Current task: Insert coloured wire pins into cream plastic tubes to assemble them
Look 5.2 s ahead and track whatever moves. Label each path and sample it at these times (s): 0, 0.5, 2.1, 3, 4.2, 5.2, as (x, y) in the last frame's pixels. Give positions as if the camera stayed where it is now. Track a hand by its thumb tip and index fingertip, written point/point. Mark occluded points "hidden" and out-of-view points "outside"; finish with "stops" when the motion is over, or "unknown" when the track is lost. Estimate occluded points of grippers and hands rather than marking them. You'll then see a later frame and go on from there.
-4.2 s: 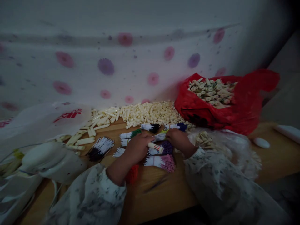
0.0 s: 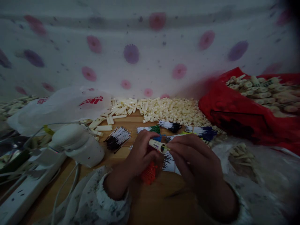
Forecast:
cream slotted plastic tube: (157, 146) (162, 146) (156, 140) (151, 144) (152, 152) (158, 145)
dark blue-tipped wire pin: hidden hidden (200, 130) (166, 143) hidden hidden
left hand: (161, 151)/(160, 139) (159, 148)/(159, 139) (160, 143)/(158, 140) (162, 147)/(158, 154) (159, 146)/(158, 149) (157, 148)/(156, 138)
right hand: (173, 154)/(169, 153) (174, 148)/(172, 149) (210, 132)/(206, 134) (170, 142)/(165, 137) unknown

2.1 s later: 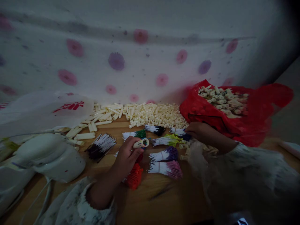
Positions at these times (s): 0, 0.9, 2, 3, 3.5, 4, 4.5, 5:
cream slotted plastic tube: (141, 144) (137, 149) (138, 156) (143, 148) (136, 144) (134, 146) (135, 145) (136, 142)
dark blue-tipped wire pin: (180, 132) (150, 146) hidden hidden hidden hidden hidden hidden
left hand: (144, 146)/(143, 144) (147, 150)/(144, 157) (144, 150)/(143, 153) (141, 151)/(141, 142) (131, 146)/(138, 146) (130, 146)/(138, 148) (131, 145)/(138, 147) (130, 145)/(138, 143)
right hand: (188, 133)/(185, 135) (153, 145)/(149, 140) unknown

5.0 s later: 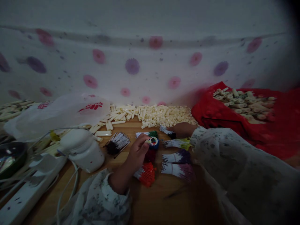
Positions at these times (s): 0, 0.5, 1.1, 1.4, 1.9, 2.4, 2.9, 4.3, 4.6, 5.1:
cream slotted plastic tube: (152, 141) (154, 151) (153, 151) (152, 154) (154, 147) (154, 151) (154, 150) (157, 145) (155, 146) (152, 149)
black-tipped wire pin: (166, 130) (160, 158) (162, 147) (163, 149) (179, 152) (173, 156) (171, 152) hidden hidden hidden
left hand: (148, 143)/(153, 142) (163, 152)/(162, 153) (160, 150)/(160, 152) (163, 152)/(162, 155) (157, 145)/(158, 144) (157, 147)/(158, 147) (153, 145)/(155, 145) (154, 146)/(157, 145) (157, 147)/(158, 148) (159, 149)/(155, 154)
right hand: (176, 135)/(169, 131) (168, 148)/(165, 151) (165, 146)/(161, 141) (165, 148)/(162, 147) (204, 167)/(200, 163) (185, 164)/(179, 164) (176, 159)/(174, 155) (185, 150)/(179, 145) (201, 151)/(195, 147) (198, 162)/(193, 161)

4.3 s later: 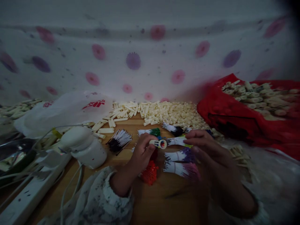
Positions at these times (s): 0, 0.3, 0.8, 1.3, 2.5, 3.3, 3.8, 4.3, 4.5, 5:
cream slotted plastic tube: (158, 144) (156, 144) (153, 147) (153, 146) (153, 148) (140, 139) (151, 148) (152, 148) (152, 148) (150, 147)
cream plastic plunger rod: hidden hidden hidden hidden (172, 153) (162, 143) stops
left hand: (155, 145)/(158, 143) (158, 145)/(159, 146) (161, 147)/(156, 152) (161, 146)/(157, 151) (166, 153)/(167, 148) (158, 143)/(157, 142) (158, 147)/(160, 148) stops
right hand: (188, 150)/(181, 144) (206, 152)/(200, 146) (203, 161)/(197, 160) (234, 168)/(227, 165) (187, 166)/(188, 172) (167, 146)/(166, 145) (167, 140)/(171, 150) (167, 144)/(169, 149) (167, 142)/(171, 151) (166, 145)/(167, 148)

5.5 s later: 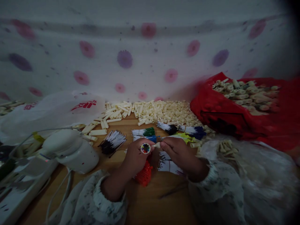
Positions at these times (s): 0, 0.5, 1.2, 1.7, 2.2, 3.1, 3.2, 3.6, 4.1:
cream slotted plastic tube: (145, 149) (145, 147) (144, 145) (146, 153) (146, 152) (149, 153) (149, 153) (152, 150) (153, 148)
cream plastic plunger rod: (157, 146) (157, 145) (157, 145) (156, 145) (167, 140) (152, 156) (151, 156) (159, 147) (160, 140)
left hand: (152, 147)/(154, 148) (152, 147)/(154, 147) (154, 147)/(154, 148) (152, 145)/(155, 148) (151, 144)/(155, 145) (153, 150)/(155, 152) (152, 150)/(155, 151) (149, 151)/(151, 155) unknown
right hand: (160, 144)/(164, 152) (162, 144)/(164, 150) (161, 143)/(163, 149) (161, 142)/(163, 148) (175, 140)/(177, 143) (156, 160)/(155, 160) (155, 160)/(154, 160) (162, 147)/(160, 149) (157, 146)/(157, 137)

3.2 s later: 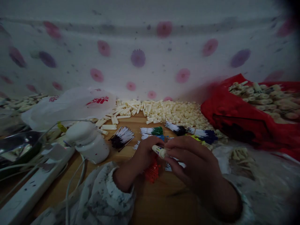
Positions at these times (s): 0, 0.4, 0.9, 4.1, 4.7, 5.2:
cream slotted plastic tube: (158, 151) (161, 148) (163, 146) hidden hidden hidden
cream plastic plunger rod: (163, 153) (169, 146) (171, 139) hidden hidden hidden
right hand: (167, 158)/(167, 158) (173, 146)/(171, 148) (168, 145)/(169, 136) (173, 121)/(174, 119) (140, 114)/(141, 111) (141, 107)/(139, 110)

